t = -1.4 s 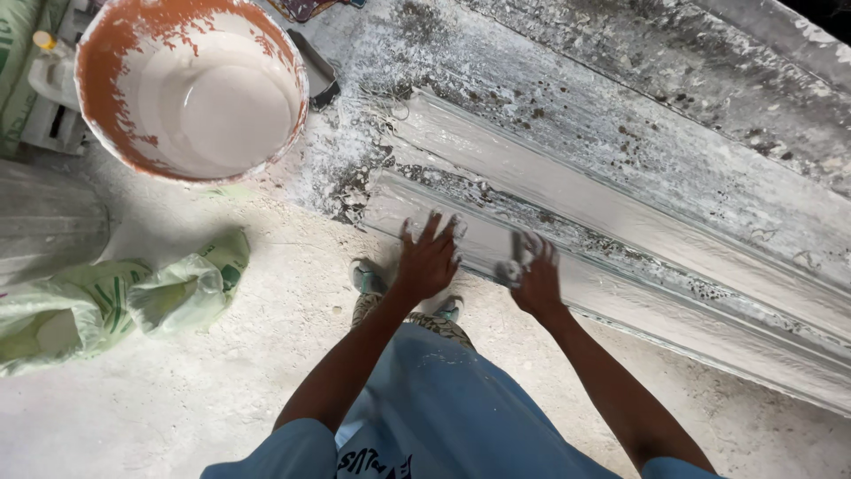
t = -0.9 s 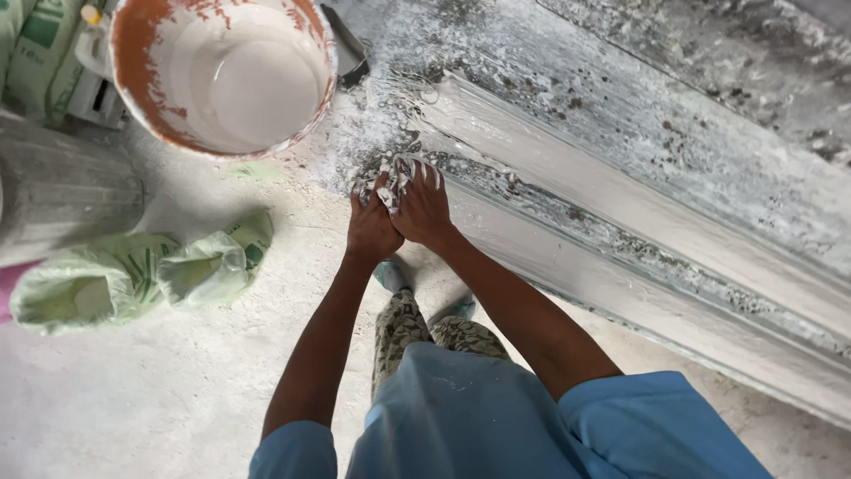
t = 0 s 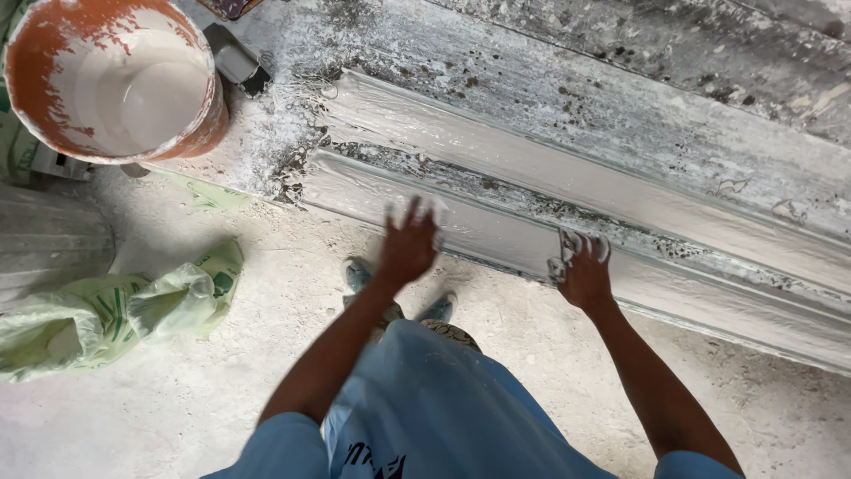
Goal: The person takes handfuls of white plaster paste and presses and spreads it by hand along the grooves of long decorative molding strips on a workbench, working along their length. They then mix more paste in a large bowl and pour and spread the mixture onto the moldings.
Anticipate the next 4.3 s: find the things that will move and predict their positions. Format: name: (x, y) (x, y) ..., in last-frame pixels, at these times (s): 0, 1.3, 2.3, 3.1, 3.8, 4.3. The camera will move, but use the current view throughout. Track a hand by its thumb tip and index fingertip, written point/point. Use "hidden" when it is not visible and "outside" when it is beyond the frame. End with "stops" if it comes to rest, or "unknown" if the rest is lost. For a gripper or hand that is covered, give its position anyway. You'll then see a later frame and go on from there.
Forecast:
left hand: (447, 231)/(441, 197) (324, 91)/(322, 73) (312, 92)/(311, 89) (322, 101)/(319, 97) (343, 144)/(350, 142) (369, 143)/(364, 122)
right hand: (554, 270)/(565, 238) (339, 94)/(334, 75) (339, 108)/(343, 102) (386, 111)/(386, 113) (381, 112)/(389, 97) (436, 134)/(440, 126)

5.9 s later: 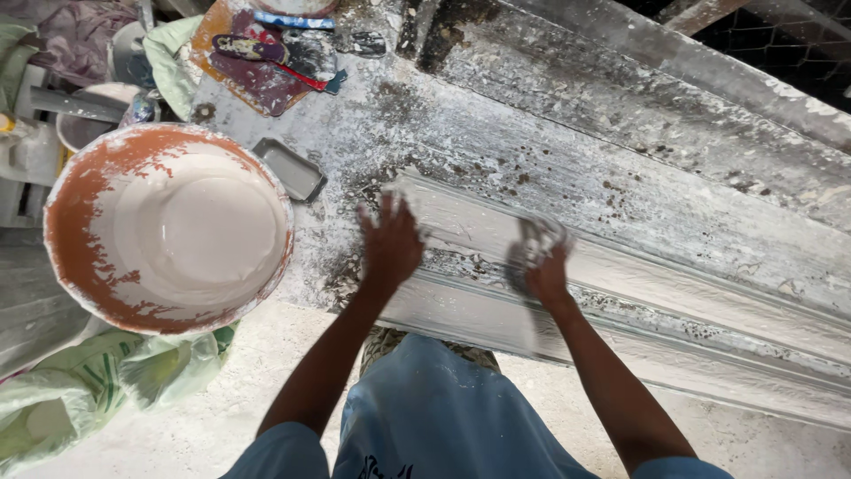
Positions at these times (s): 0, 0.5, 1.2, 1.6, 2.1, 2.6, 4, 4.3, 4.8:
orange plaster mixing bowl: (169, 229) (169, 229) (169, 229) (169, 229) (169, 229) (169, 229) (169, 229) (169, 229) (199, 208)
left hand: (430, 223)/(410, 199) (387, 223)/(377, 201) (430, 271)/(419, 256) (419, 320)/(403, 306) (401, 348)/(381, 332) (393, 272)/(380, 261) (424, 231)/(410, 201) (377, 252)/(368, 226) (90, 229)/(30, 206)
right hand: (517, 244)/(538, 219) (379, 215)/(387, 174) (543, 259)/(559, 235) (528, 254)/(522, 217) (345, 194)/(345, 173) (416, 116)/(401, 127) (545, 196)/(524, 197) (506, 198)/(485, 185) (230, 153)/(231, 148)

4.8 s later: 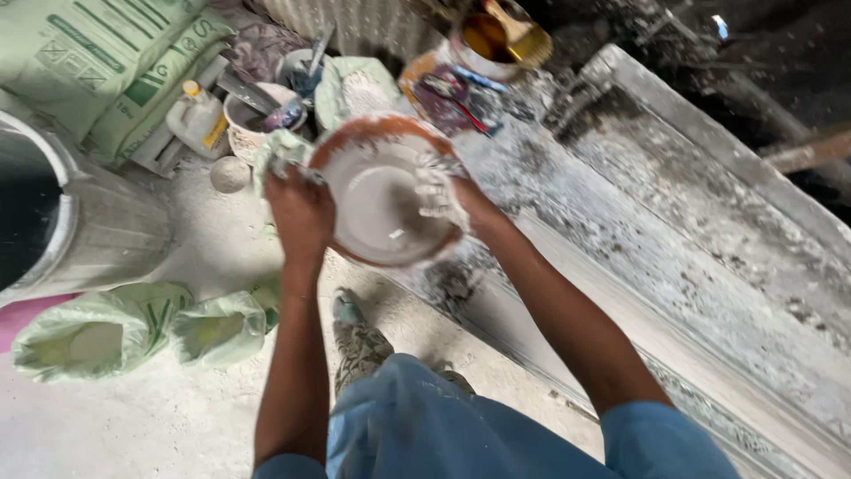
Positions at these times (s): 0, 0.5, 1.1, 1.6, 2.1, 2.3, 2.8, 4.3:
orange plaster mixing bowl: (386, 192) (408, 204) stops
left hand: (318, 180)/(293, 151) (346, 180)/(332, 166) (346, 177)/(341, 176) stops
right hand: (424, 160)/(415, 158) (377, 255)/(376, 245) (392, 246)/(415, 226) (394, 225)/(394, 227) (400, 210)/(406, 213) (388, 240)/(397, 244) (394, 251)/(399, 255) (407, 250)/(411, 253)

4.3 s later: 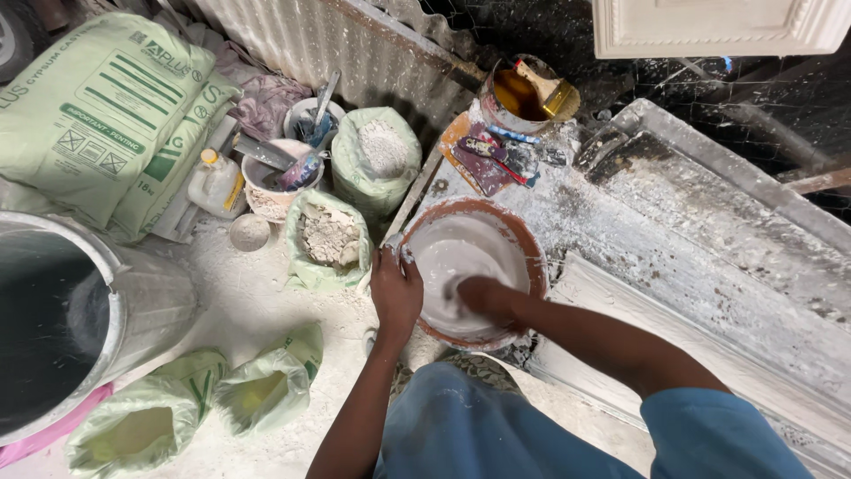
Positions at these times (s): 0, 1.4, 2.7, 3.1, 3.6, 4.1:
right hand: (458, 303)/(461, 304) (479, 276)/(482, 275) (435, 297)/(434, 294) (437, 271)/(436, 267) (432, 272)/(431, 267) (432, 282)/(431, 279)

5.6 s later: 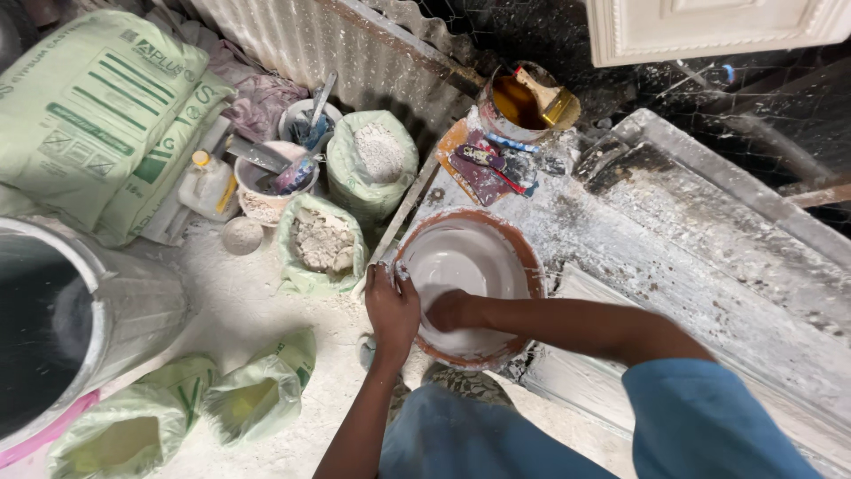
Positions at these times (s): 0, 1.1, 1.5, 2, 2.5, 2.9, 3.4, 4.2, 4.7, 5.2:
orange plaster mixing bowl: (468, 287) (466, 281) (448, 286) (409, 282) (414, 276) (411, 267) (511, 266) (547, 236) (542, 237) (563, 240)
small gray rectangular tray: hidden hidden hidden (481, 240) (458, 201) hidden hidden (453, 217) stops
left hand: (401, 275)/(396, 271) (396, 269)/(392, 270) (380, 280)/(377, 271) (351, 313)/(348, 304) (354, 300)/(348, 288) (351, 288)/(339, 298) (479, 287)/(477, 270) (538, 239)/(537, 243) (534, 241)/(532, 247) (558, 251)/(559, 253)
right hand: (421, 321)/(428, 319) (439, 254)/(443, 264) (512, 253)/(504, 252) (486, 243)/(494, 242) (467, 211)/(466, 214) (472, 235)/(481, 239) (555, 254)/(556, 258) (566, 248)/(565, 252) (562, 251)/(564, 255) (579, 256)/(576, 259)

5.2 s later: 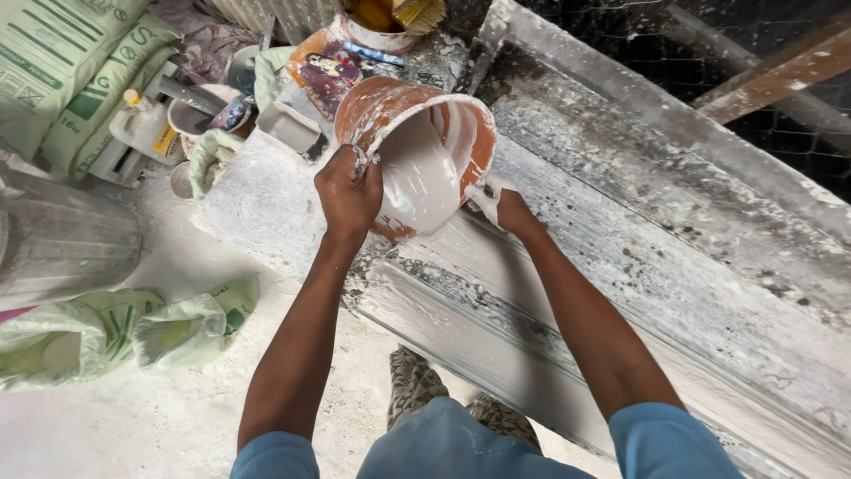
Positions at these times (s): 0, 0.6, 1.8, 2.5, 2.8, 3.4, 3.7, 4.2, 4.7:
orange plaster mixing bowl: (416, 157) (546, 222) outside outside outside outside outside outside (541, 456)
left hand: (370, 156)/(368, 156) (528, 241)/(524, 245) outside outside outside outside outside outside outside
right hand: (464, 187)/(467, 193) (567, 246)/(564, 249) outside outside outside outside outside outside/(739, 477) (572, 378)/(570, 374)

